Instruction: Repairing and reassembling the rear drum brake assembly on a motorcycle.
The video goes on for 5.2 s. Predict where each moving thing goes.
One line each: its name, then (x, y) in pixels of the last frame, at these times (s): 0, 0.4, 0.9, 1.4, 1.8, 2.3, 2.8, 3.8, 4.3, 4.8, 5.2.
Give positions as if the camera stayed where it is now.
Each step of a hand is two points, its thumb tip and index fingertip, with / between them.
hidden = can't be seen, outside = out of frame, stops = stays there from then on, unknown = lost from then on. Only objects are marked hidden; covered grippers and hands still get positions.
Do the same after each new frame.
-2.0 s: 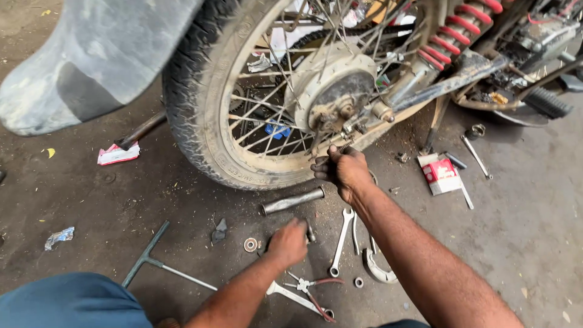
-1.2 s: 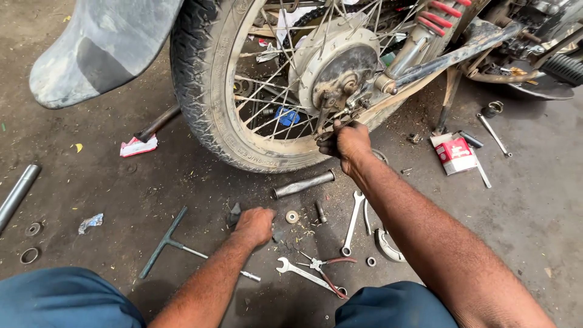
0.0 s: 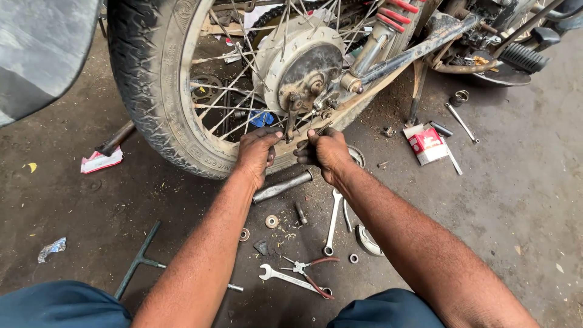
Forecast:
small brake adjuster nut: (279, 135) hidden hidden hidden (285, 150) (303, 143) (298, 141) (295, 134) (298, 134) stops
thin metal brake rod: (315, 133) (313, 130) (316, 126) (316, 126) (315, 125) (331, 118) (328, 117) (321, 114) stops
rusty brake lever arm: (291, 121) (291, 121) (296, 125) (294, 126) (298, 122) (309, 119) (304, 117) (305, 109) stops
left hand: (281, 137)/(283, 134) (295, 147)/(288, 133) (296, 144)/(284, 129) (297, 143)/(288, 136) (298, 145)/(291, 139) (308, 146)/(299, 135) (304, 140)/(298, 133) (293, 130)/(293, 129) (291, 130)/(293, 133) (299, 135)/(296, 130) (293, 145)/(291, 141)
right hand: (312, 131)/(310, 135) (307, 127)/(305, 128) (308, 120)/(306, 122) (309, 120)/(309, 121) (308, 120)/(309, 122) (338, 115)/(344, 112) (311, 124)/(338, 116) (295, 126)/(326, 102) (299, 125)/(330, 103) (299, 126)/(331, 108) (296, 124)/(325, 100)

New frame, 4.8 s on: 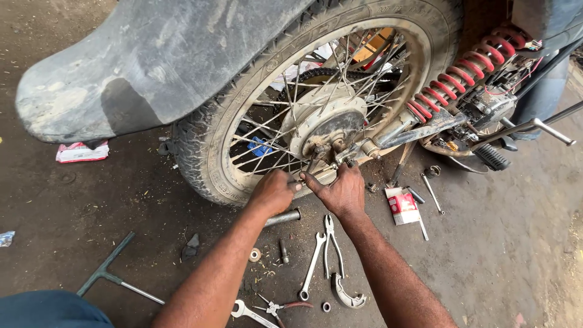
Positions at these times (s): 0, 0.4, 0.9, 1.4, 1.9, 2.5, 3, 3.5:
left hand: (299, 185)/(296, 178) (291, 194)/(290, 189) (298, 193)/(292, 183) (295, 191)/(291, 177) (298, 192)/(292, 184) (300, 192)/(291, 184) (297, 190)/(292, 177) (290, 186)/(291, 178)
right hand: (303, 178)/(334, 167) (302, 177)/(332, 159) (303, 178)/(335, 166) (303, 177)/(332, 162) (302, 177)/(334, 162) (301, 177)/(335, 160) (301, 176)/(331, 159) (342, 191)/(361, 175)

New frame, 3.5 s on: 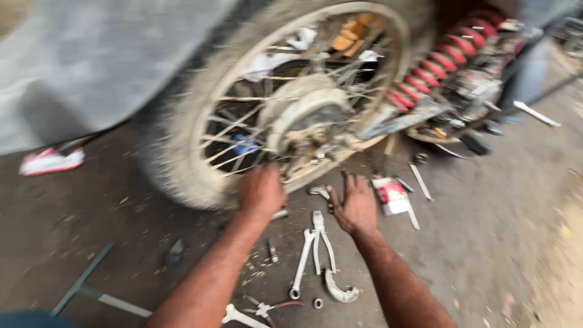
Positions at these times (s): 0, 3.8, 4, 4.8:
spoked motorcycle rear wheel: (302, 109) (267, 120) (277, 114) (284, 125)
metal rear brake pedal: (473, 122) (473, 122) (473, 122) (512, 122)
left hand: (272, 185)/(273, 176) (233, 179)/(246, 178) (220, 153)/(226, 143) (244, 100)/(222, 93)

